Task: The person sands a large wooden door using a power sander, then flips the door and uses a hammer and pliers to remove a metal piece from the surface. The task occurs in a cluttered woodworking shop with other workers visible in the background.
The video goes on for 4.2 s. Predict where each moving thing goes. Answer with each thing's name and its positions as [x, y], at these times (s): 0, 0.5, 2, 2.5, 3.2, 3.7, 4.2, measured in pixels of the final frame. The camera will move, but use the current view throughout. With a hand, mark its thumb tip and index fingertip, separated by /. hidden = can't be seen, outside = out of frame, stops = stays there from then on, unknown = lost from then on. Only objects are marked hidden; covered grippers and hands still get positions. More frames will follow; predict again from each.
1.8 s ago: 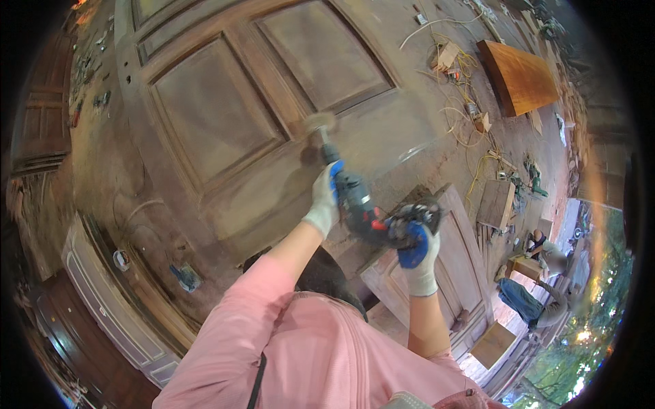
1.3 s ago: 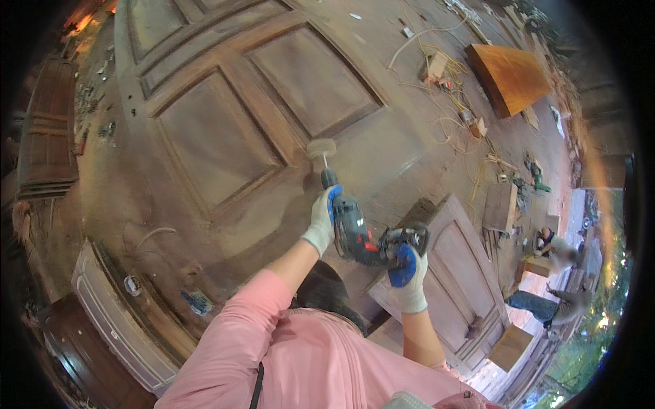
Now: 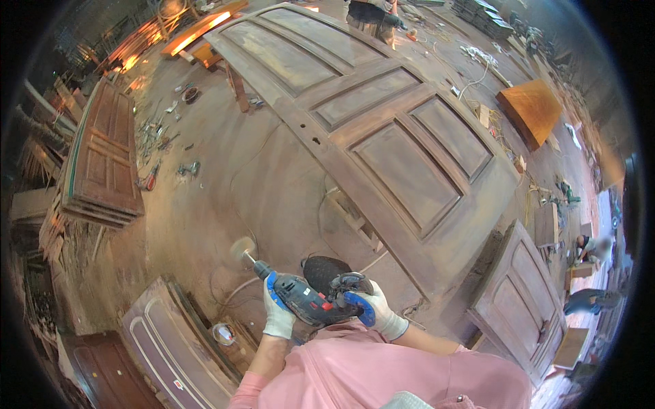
dark power drill with sanding wheel: [304, 298] [298, 183] [350, 88] [369, 67] [353, 62] [325, 71] [294, 82]
left hand: [272, 273]/[279, 277] [283, 163]/[290, 169] [371, 89]/[367, 93] [390, 71]/[386, 73] [375, 71]/[370, 77] [350, 87]/[345, 89] [317, 103]/[312, 102]
right hand: [345, 294]/[336, 281] [333, 178]/[329, 171] [353, 89]/[358, 91] [369, 69]/[374, 70] [342, 52]/[349, 56] [314, 60]/[319, 64] [280, 68]/[287, 73]

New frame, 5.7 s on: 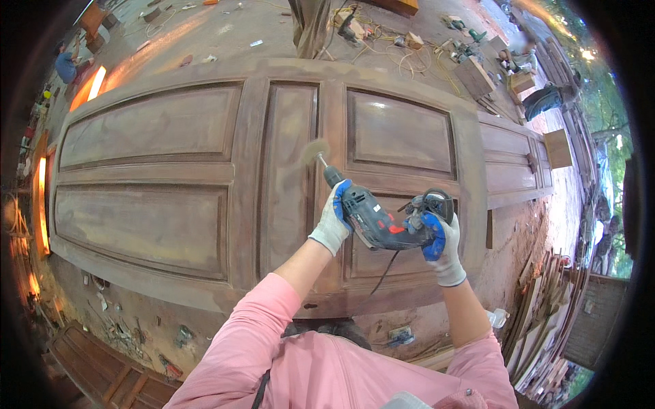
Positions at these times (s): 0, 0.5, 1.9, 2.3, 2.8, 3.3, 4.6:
dark power drill with sanding wheel: [370, 218] [381, 213] [373, 108] [378, 110] [380, 157] [381, 226] [331, 110]
left hand: [344, 181]/[353, 186] [362, 180]/[373, 184] [337, 96]/[352, 96] [340, 100]/[351, 98] [345, 146]/[357, 141] [345, 215]/[354, 206] [297, 96]/[310, 95]
right hand: [423, 217]/[420, 198] [439, 217]/[439, 198] [401, 85]/[398, 75] [403, 90]/[398, 78] [420, 149]/[412, 137] [427, 222]/[416, 210] [355, 84]/[346, 78]

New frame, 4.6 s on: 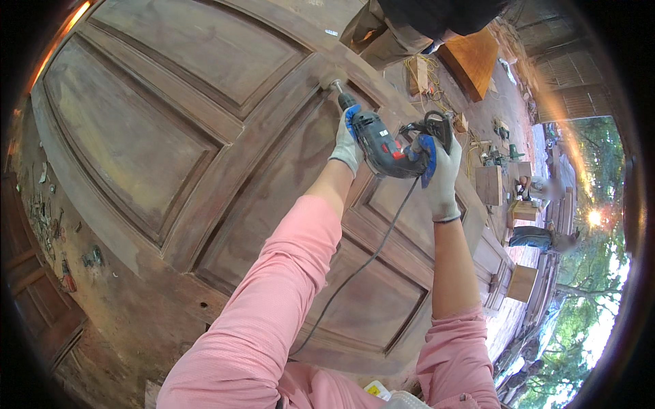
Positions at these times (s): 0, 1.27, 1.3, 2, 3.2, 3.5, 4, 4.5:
dark power drill with sanding wheel: [379, 143] [286, 312] [282, 315] [266, 372] [240, 378] [270, 375] [283, 372] [276, 377]
left hand: [352, 105]/[364, 113] [247, 274]/[261, 271] [245, 277]/[260, 273] [256, 332]/[261, 339] [239, 330]/[245, 340] [272, 331]/[279, 344] [286, 329]/[290, 336] [267, 330]/[279, 341]
right hand: [426, 138]/[421, 125] [330, 338]/[315, 321] [328, 340]/[314, 324] [312, 401]/[321, 391] outside/[272, 402] [295, 403]/[296, 397] [306, 401]/[308, 398] [301, 408]/[305, 401]

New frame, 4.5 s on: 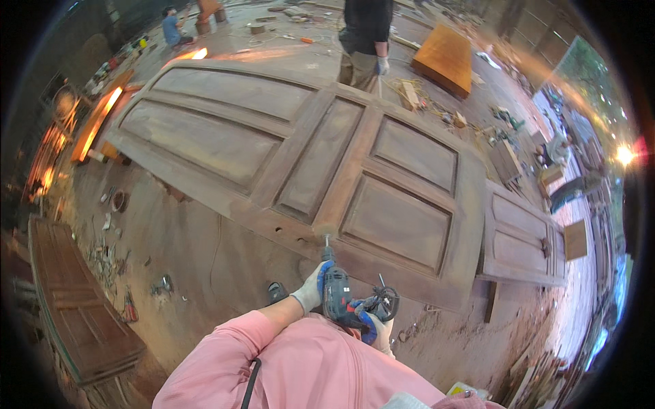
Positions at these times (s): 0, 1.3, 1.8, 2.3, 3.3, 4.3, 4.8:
dark power drill with sanding wheel: [337, 294] [220, 298] [232, 348] [212, 357] [260, 335] [241, 333] [241, 333]
left hand: [327, 261]/[338, 269] [216, 218]/[212, 193] [231, 214]/[232, 186] [225, 215]/[231, 178] [212, 198]/[222, 174] [155, 268]/[159, 267] [82, 232]/[84, 237]
right hand: [362, 314]/[365, 304] [258, 316]/[265, 316] [256, 368]/[255, 367] [221, 373]/[227, 373] [250, 343]/[258, 344] [195, 349]/[195, 348] [164, 236]/[168, 238]

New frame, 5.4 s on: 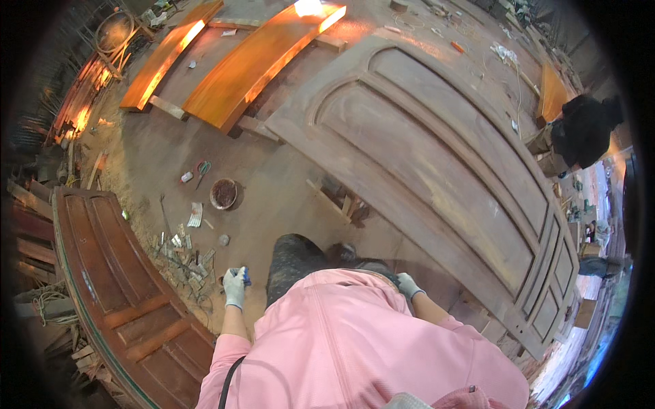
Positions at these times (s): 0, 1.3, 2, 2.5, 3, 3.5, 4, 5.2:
left hand: [244, 269]/[243, 274] [256, 81]/[253, 84] [343, 109]/[363, 103] [333, 97]/[354, 101] [350, 69]/[368, 70] [366, 60]/[380, 54] [358, 66]/[372, 68] [378, 61]/[368, 73]
right hand: [387, 282]/[389, 282] [292, 149]/[289, 151] [287, 150]/[290, 162] [278, 159]/[272, 171] [277, 159]/[261, 183] [274, 153]/[262, 171] [278, 159]/[268, 183] [268, 172]/[287, 173]

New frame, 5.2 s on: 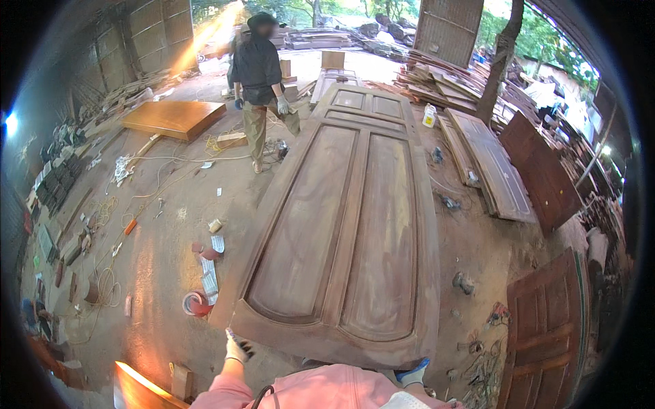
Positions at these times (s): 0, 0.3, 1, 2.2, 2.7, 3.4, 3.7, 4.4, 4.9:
large sanded five-panel wooden door: [358, 164] [353, 165] [356, 164] [353, 160] [357, 157] [359, 158] [372, 162] [429, 166] [470, 185]
left hand: [227, 327]/[238, 336] [248, 333]/[269, 326] [264, 343]/[272, 349] [224, 332]/[242, 326] [224, 331]/[243, 327] [229, 332]/[251, 329] [253, 343]/[273, 340] unknown
right hand: [427, 356]/[410, 349] [425, 354]/[408, 347] [431, 388]/[428, 385] [415, 368]/[397, 359] [415, 362]/[394, 351] [422, 364]/[402, 354] [451, 358]/[432, 350] [524, 354]/[519, 345] [542, 354]/[537, 347]

